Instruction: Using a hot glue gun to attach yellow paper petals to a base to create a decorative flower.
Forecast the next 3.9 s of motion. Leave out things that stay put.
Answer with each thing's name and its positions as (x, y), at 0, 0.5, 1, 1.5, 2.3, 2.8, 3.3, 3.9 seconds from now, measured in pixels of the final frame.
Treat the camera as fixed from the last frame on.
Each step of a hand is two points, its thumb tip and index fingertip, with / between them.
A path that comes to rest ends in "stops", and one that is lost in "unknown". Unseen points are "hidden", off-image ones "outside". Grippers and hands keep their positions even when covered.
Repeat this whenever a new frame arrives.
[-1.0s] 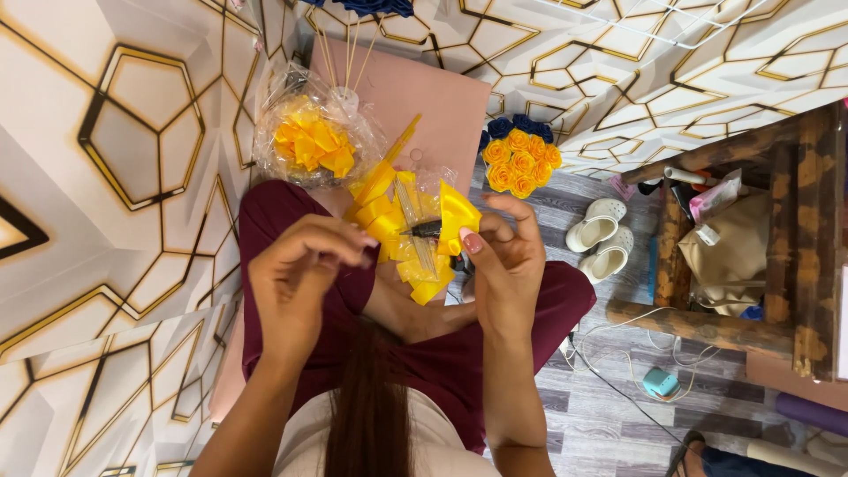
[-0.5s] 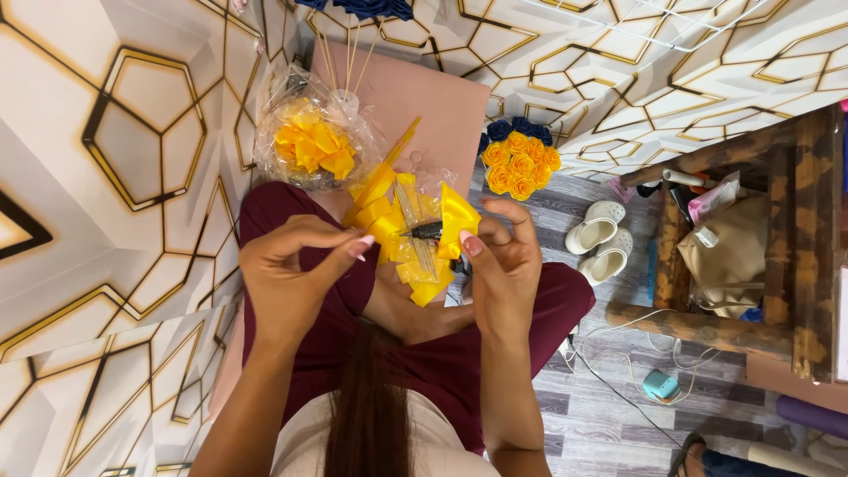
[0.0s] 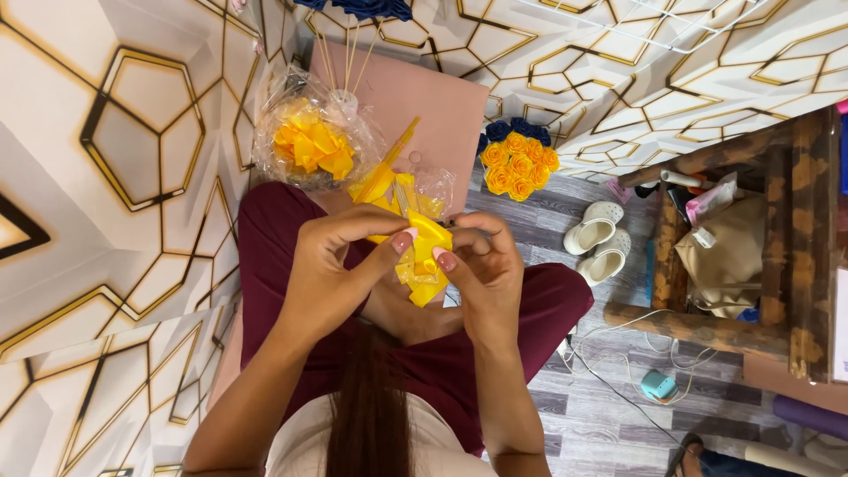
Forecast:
yellow ribbon petal: (428, 238) (429, 250) (428, 257) (428, 274) stops
left hand: (406, 240)/(418, 230) (413, 248)/(433, 244) (413, 254)/(430, 244) (416, 257)/(431, 250) (406, 264)/(426, 259) (410, 273)/(429, 254) (415, 275)/(426, 255) (412, 280)/(427, 267)
right hand: (438, 256)/(459, 221) (434, 253)/(437, 232) (431, 251)/(433, 233) (437, 258)/(434, 251) (447, 262)/(436, 256) (451, 266)/(442, 251) stops

